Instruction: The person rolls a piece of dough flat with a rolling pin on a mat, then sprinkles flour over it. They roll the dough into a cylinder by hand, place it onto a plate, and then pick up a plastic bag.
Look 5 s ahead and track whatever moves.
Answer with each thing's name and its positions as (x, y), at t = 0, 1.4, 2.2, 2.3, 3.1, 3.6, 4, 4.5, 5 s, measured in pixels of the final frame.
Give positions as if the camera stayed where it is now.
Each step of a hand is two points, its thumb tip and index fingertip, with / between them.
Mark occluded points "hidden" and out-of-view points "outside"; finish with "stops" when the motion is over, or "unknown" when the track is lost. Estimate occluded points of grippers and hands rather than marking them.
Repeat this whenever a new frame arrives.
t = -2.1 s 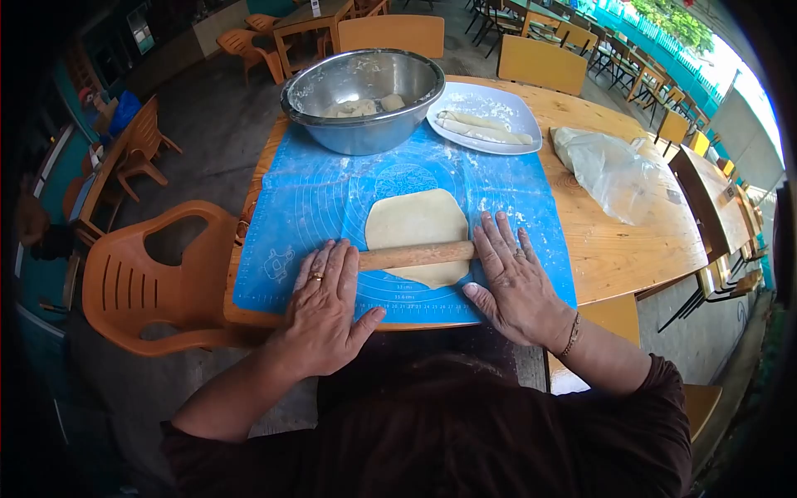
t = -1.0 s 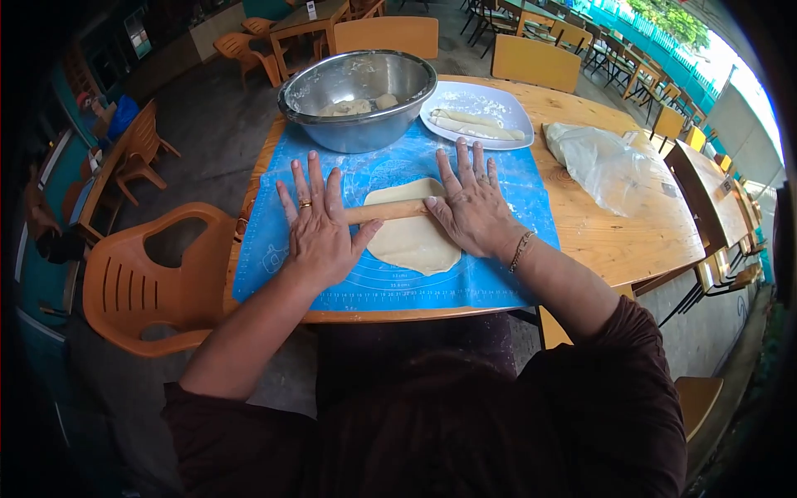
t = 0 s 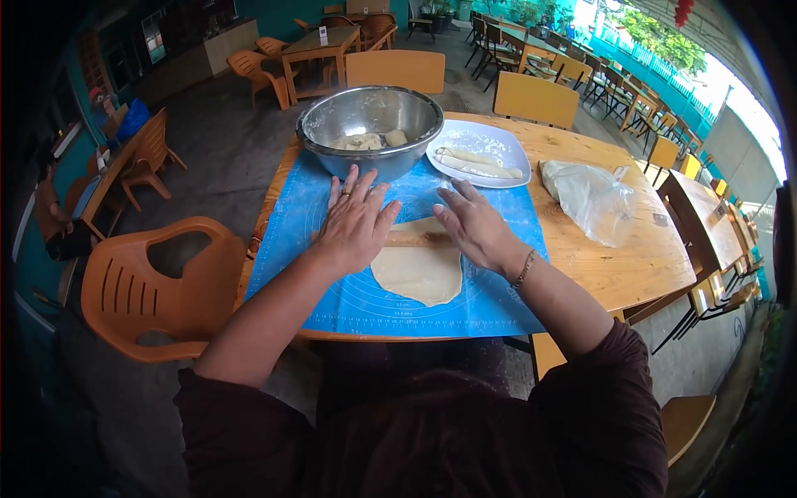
wooden rolling pin: (408, 238) (384, 295) (393, 221) (401, 228) (398, 248) (393, 270) (387, 290) (390, 303) (404, 265)
left hand: (396, 210)/(382, 188) (384, 331)/(388, 286) (379, 226)/(399, 211) (388, 235)/(402, 220) (424, 220)/(407, 200) (423, 288)/(397, 240) (399, 321)/(389, 270) (373, 309)/(388, 289) (411, 288)/(399, 248)
right hand: (437, 211)/(441, 191) (437, 329)/(442, 277) (451, 212)/(457, 223) (441, 212)/(448, 215) (420, 222)/(440, 188) (412, 269)/(430, 229) (404, 315)/(420, 259) (461, 314)/(451, 293) (453, 262)/(452, 220)

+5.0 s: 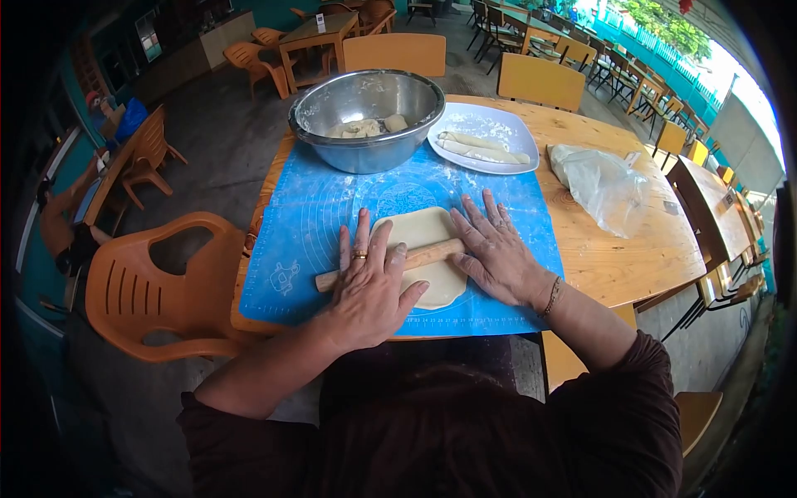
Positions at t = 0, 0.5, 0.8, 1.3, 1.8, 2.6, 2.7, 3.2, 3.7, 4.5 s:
wooden rolling pin: (406, 259) (405, 228) (398, 215) (396, 246) (398, 223) (410, 263) (412, 267) (413, 259) (413, 283) (417, 314)
left hand: (414, 284)/(400, 241) (394, 205)/(363, 182) (371, 195)/(352, 185) (405, 258)/(369, 217) (396, 217)/(357, 190) (408, 313)/(399, 265) (409, 320)/(403, 273) (414, 222)/(378, 180) (416, 277)/(388, 231) (385, 339)/(403, 307)
right hand: (457, 255)/(456, 210) (421, 187)/(433, 145) (424, 170)/(438, 128) (441, 228)/(458, 180) (413, 192)/(431, 153) (471, 291)/(477, 240) (476, 307)/(483, 253) (455, 215)/(460, 182) (459, 267)/(472, 225) (494, 332)/(476, 296)

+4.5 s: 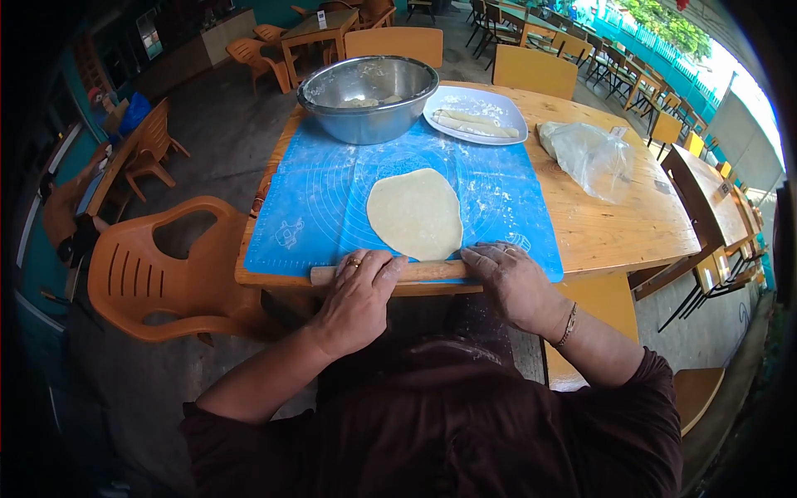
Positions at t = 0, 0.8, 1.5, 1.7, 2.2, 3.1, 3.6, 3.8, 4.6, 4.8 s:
wooden rolling pin: (413, 271) (400, 203) (393, 242) (392, 252) (395, 255) (501, 164) (510, 166) stops
left hand: (382, 286)/(399, 253) (396, 163)/(371, 154) (386, 250)/(369, 206) (379, 277)/(366, 228) (359, 265)/(377, 241) (402, 184)/(387, 175) (409, 177)/(398, 171) (404, 176)/(394, 174) (436, 179)/(428, 162) (468, 257)/(460, 234)
right hand: (487, 282)/(469, 245) (426, 168)/(438, 143) (425, 258)/(436, 208) (431, 284)/(432, 230) (459, 274)/(438, 245) (535, 179)/(538, 161) (612, 161)/(602, 164) (583, 158)/(581, 151) (561, 149)/(560, 142) (554, 140)/(562, 144)

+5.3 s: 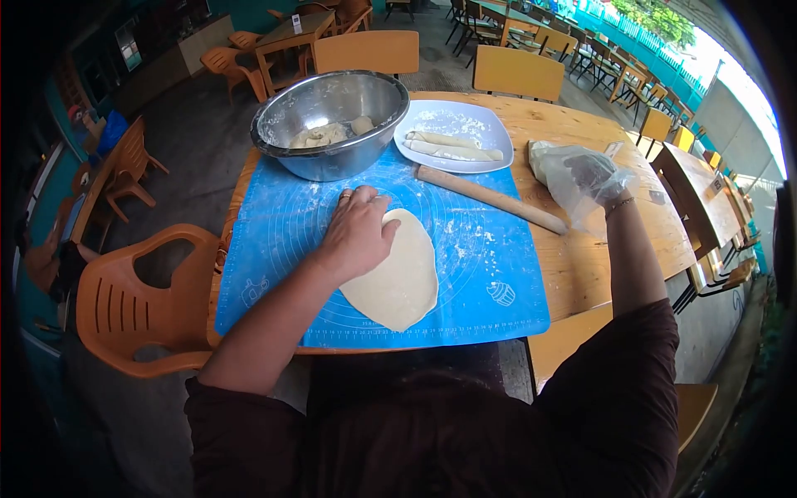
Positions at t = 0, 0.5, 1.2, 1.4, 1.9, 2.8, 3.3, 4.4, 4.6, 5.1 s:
left hand: (392, 222)/(385, 202) (379, 213)/(373, 197) (380, 216)/(375, 202) (379, 214)/(375, 199) (358, 194)/(352, 181) (352, 194)/(345, 180) (360, 200)/(354, 185) (345, 191)/(337, 180) (354, 195)/(348, 185) (352, 187)/(350, 185)
right hand: (574, 166)/(566, 159) (597, 171)/(590, 171) (604, 161)/(599, 163) (614, 175)/(612, 177) (482, 219)/(459, 203) (327, 290)/(340, 233) (368, 274)/(382, 217) (317, 305)/(313, 254) (361, 356)/(343, 298) (334, 295)/(343, 236)

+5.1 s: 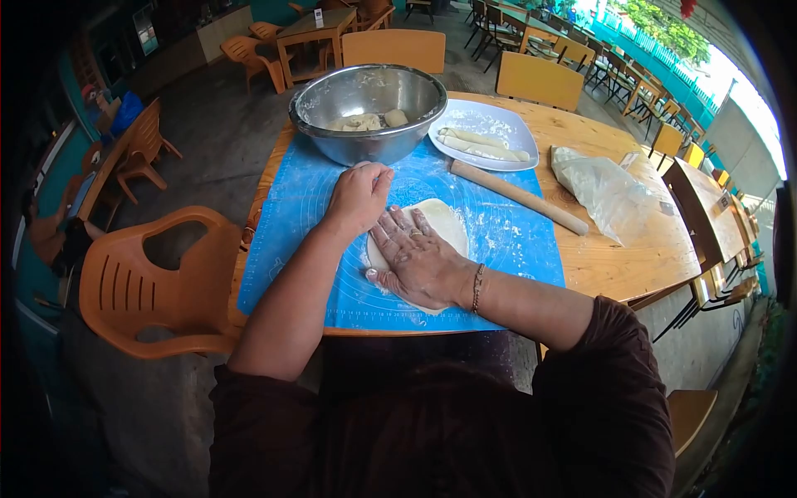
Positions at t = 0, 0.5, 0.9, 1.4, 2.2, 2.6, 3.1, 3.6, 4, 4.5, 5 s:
left hand: (391, 174)/(387, 172) (396, 180)/(391, 176) (397, 183)/(390, 179) (401, 189)/(394, 177) (447, 315)/(443, 288) (449, 314)/(440, 287) (447, 302)/(437, 295) (449, 299)/(439, 293) (437, 299)/(426, 296) (437, 310)/(423, 298) (431, 308)/(420, 302)
right hand: (369, 277)/(378, 221) (431, 314)/(435, 252) (407, 258)/(406, 214) (450, 302)/(455, 246) (477, 281)/(465, 264) (469, 295)/(459, 283) (462, 280)/(455, 270) (459, 294)/(443, 282) (451, 280)/(450, 273) (458, 284)/(454, 276) (461, 283)/(456, 273)

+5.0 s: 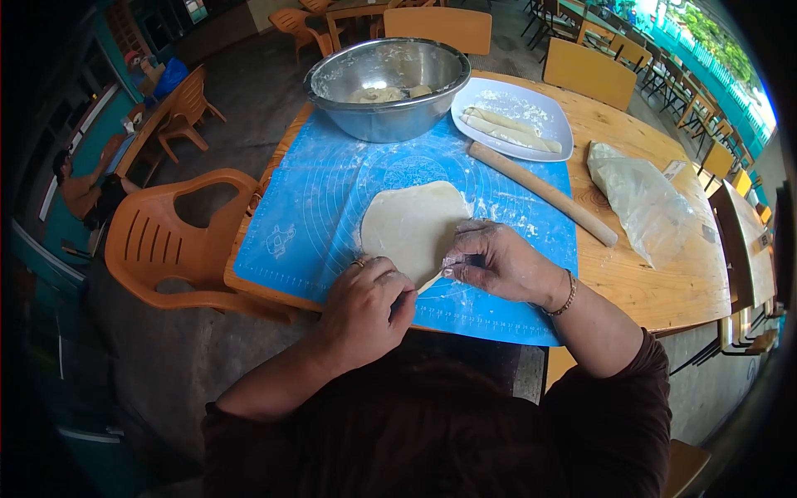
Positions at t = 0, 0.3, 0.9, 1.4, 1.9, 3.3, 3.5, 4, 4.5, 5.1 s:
left hand: (415, 300)/(404, 292) (416, 300)/(405, 290) (411, 285)/(403, 279) (419, 289)/(417, 280) (419, 290)/(413, 282) (415, 302)/(418, 289) (419, 300)/(425, 283) (418, 297)/(414, 290) (417, 299)/(412, 289) (418, 297)/(407, 291)
right hand: (454, 278)/(448, 267) (455, 277)/(449, 268) (453, 275)/(449, 266) (451, 281)/(449, 271) (456, 280)/(455, 270) (448, 291)/(441, 280) (446, 290)/(441, 279) (450, 285)/(448, 273) (459, 284)/(451, 270) (464, 285)/(463, 275)

